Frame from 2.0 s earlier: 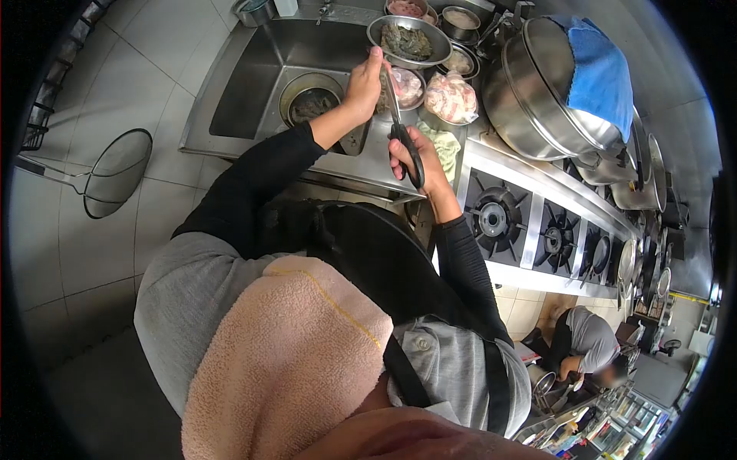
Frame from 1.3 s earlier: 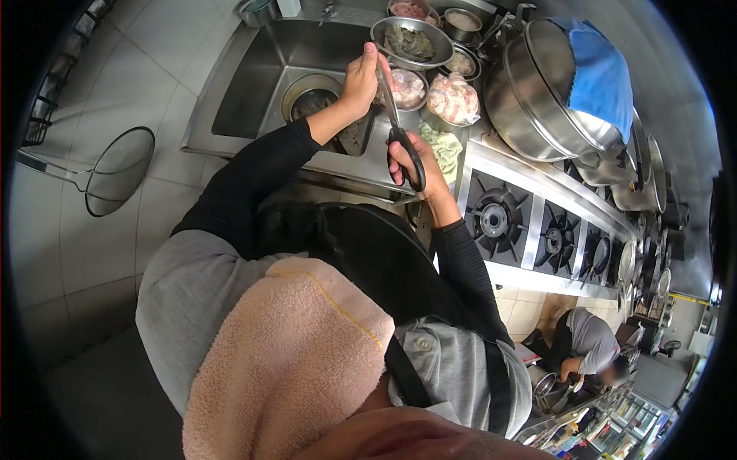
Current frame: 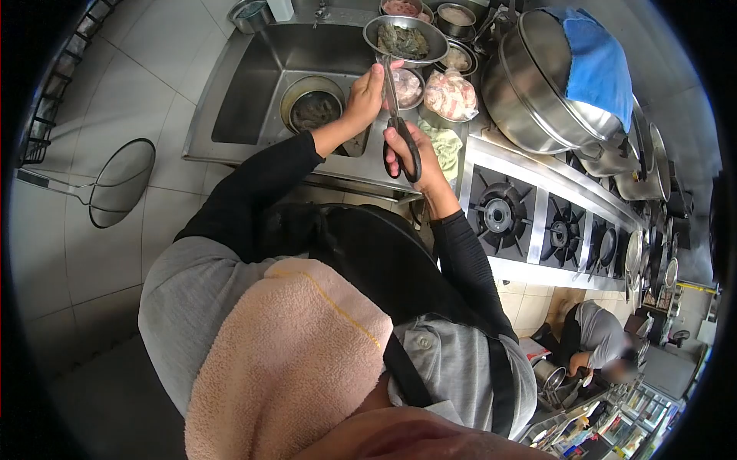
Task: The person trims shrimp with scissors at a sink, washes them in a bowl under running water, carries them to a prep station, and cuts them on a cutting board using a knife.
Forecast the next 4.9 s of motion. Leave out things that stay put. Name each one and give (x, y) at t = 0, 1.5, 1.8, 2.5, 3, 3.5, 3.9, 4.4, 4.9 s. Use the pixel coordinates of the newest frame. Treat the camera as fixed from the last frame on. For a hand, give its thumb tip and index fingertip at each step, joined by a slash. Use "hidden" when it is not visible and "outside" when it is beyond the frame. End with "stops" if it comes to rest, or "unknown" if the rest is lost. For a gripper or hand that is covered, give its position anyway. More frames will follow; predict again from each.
black-handled scissors: (397, 124) (471, 186) (460, 160) (448, 157) (406, 132) (415, 137) stops
raw gray shrimp: hidden hidden hidden (406, 48) (386, 83) (404, 88) (402, 97) stops
left hand: (379, 66)/(401, 65) (402, 53)/(403, 49) (403, 56)/(400, 50) (409, 20)/(416, 33) (380, 42)/(390, 67) (399, 47)/(412, 70) (390, 52)/(409, 78) (380, 56)/(401, 79) (387, 58)/(405, 82)
right hand: (388, 129)/(386, 136) (461, 183)/(458, 187) (448, 166)/(448, 171) (437, 166)/(438, 169) (402, 140)/(402, 149) (402, 148)/(411, 148) (402, 149)/(408, 150) stops

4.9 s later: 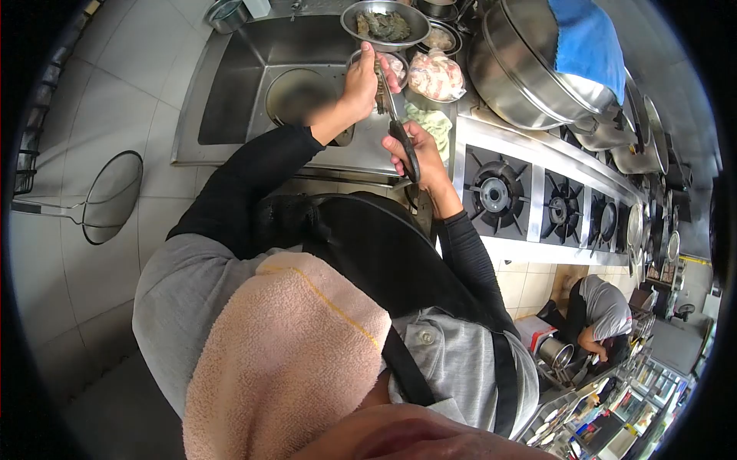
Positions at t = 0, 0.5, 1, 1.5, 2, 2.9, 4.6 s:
black-handled scissors: (396, 125) (398, 125) (397, 127) (396, 120) (433, 156) (456, 145) (383, 108)
raw gray shrimp: hidden hidden hidden hidden hidden outside (357, 61)
left hand: (364, 43)/(385, 65) (367, 52)/(391, 74) (375, 59)/(402, 72) (376, 72)/(398, 81) (348, 31)/(350, 22) (390, 4)/(386, 7) (354, 21)/(358, 43)
right hand: (384, 138)/(392, 139) (386, 138)/(392, 140) (386, 137)/(391, 142) (386, 130)/(390, 136) (422, 162)/(421, 165) (441, 153)/(444, 157) (384, 116)/(384, 129)

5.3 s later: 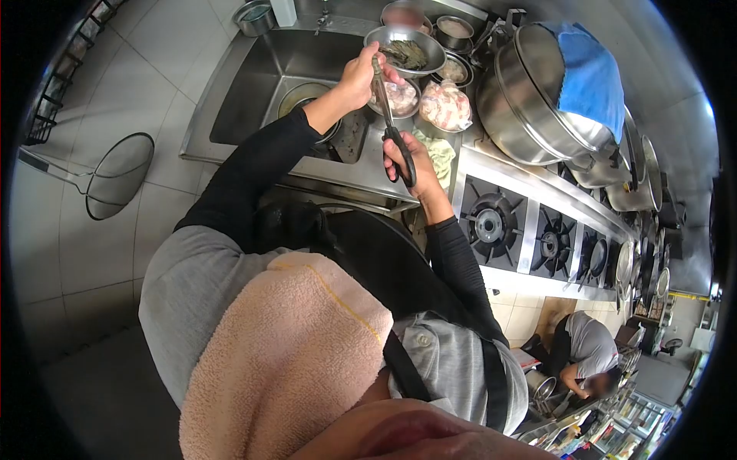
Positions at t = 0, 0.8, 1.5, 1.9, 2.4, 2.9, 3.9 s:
black-handled scissors: (391, 131) (394, 134) (393, 134) (395, 131) (398, 130) (394, 130) (462, 210)
left hand: (378, 44)/(382, 64) (366, 45)/(385, 69) (366, 54)/(387, 82) (371, 58)/(389, 87) (381, 63)/(412, 80) (378, 69)/(405, 73) (414, 53)/(425, 52)
right hand: (385, 141)/(388, 146) (382, 143)/(390, 147) (382, 144)/(387, 150) (384, 143)/(389, 148) (387, 139)/(392, 147) (388, 139)/(386, 148) (448, 212)/(453, 218)

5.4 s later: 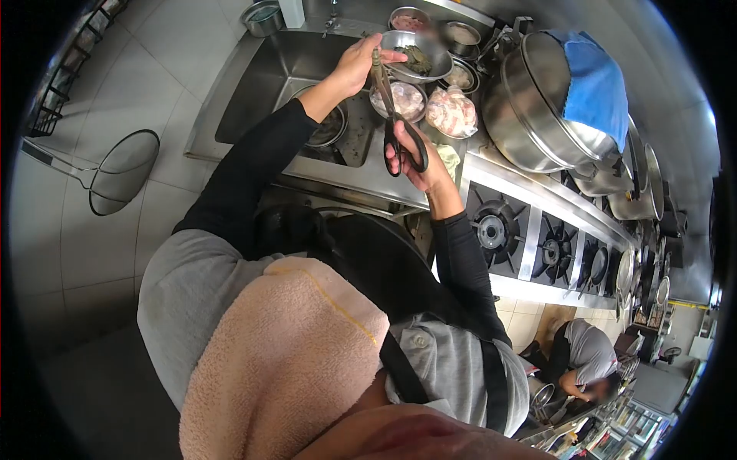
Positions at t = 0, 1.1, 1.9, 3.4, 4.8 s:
black-handled scissors: (394, 118) (395, 120) (395, 129) (392, 124) (456, 183)
raw gray shrimp: (377, 71) (382, 82) (383, 90) (381, 95) hidden
left hand: (380, 34)/(384, 50) (370, 37)/(387, 62) (372, 54)/(389, 81) (379, 77)/(402, 84) (389, 18)/(391, 26)
right hand: (398, 121)/(392, 133) (385, 131)/(392, 133) (384, 140)/(390, 148) (384, 133)/(385, 141) (443, 186)/(447, 193)

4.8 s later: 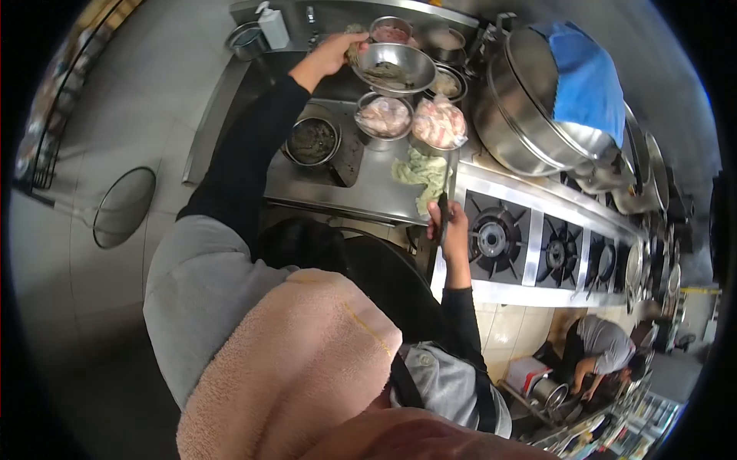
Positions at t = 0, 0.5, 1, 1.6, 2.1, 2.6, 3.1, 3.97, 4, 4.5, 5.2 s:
black-handled scissors: (443, 200) (360, 140) (378, 148) (380, 146) (384, 141) (386, 143) (379, 149) (384, 153) (384, 151) (377, 155) (439, 201)
raw gray shrimp: (354, 48) (339, 91) (356, 96) (367, 95) (368, 108) (365, 101) (364, 107) (373, 109) (374, 110) (365, 104) hidden
left hand: (363, 33)/(368, 41) (331, 58)/(347, 73) (353, 62)/(359, 80) (361, 64)/(374, 76) (367, 66)/(375, 80) (352, 58)/(373, 81) (348, 74)/(373, 99) (364, 92)/(392, 95) (365, 94)/(392, 95) (360, 96)/(383, 93) (386, 63)/(383, 60)
right hand: (430, 204)/(436, 210) (364, 146)/(360, 156) (379, 155)/(379, 166) (377, 158)/(379, 162) (375, 153)/(383, 155) (374, 154)/(382, 157) (369, 160)/(375, 165) (378, 161)/(377, 170) (380, 160)/(378, 169) (378, 159)/(369, 169) (429, 207)/(427, 211)

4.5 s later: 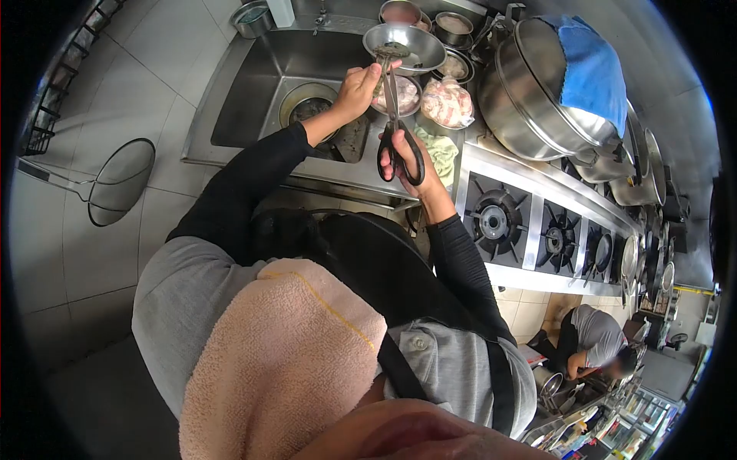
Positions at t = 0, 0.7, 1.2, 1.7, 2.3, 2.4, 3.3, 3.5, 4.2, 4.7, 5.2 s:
black-handled scissors: (394, 124) (452, 174) (469, 190) (385, 93) (386, 108) (390, 109) (393, 109) (391, 109) (391, 115) (395, 108) (392, 122)
raw gray shrimp: (394, 49) (395, 49) (409, 23) (355, 44) (366, 62) (371, 61) (373, 56) (377, 59) (371, 63) (381, 77) (377, 82)
left hand: (378, 66)/(399, 66) (397, 42)/(394, 40) (405, 27)/(404, 31) (344, 13)/(355, 26) (361, 24)/(370, 40) (365, 24)/(373, 40) (368, 19)/(374, 39) (367, 29)/(379, 44) (368, 28)/(375, 44) (376, 32)/(386, 50) (361, 41)/(382, 65)
right hand: (396, 127)/(384, 138) (442, 179)/(439, 184) (455, 193)/(457, 198) (385, 105)/(385, 111) (392, 109)/(386, 123) (395, 110)/(389, 123) (396, 114)/(388, 122) (385, 121)/(386, 124) (384, 128)/(387, 127) (384, 121)/(391, 123) (382, 133)/(389, 138)

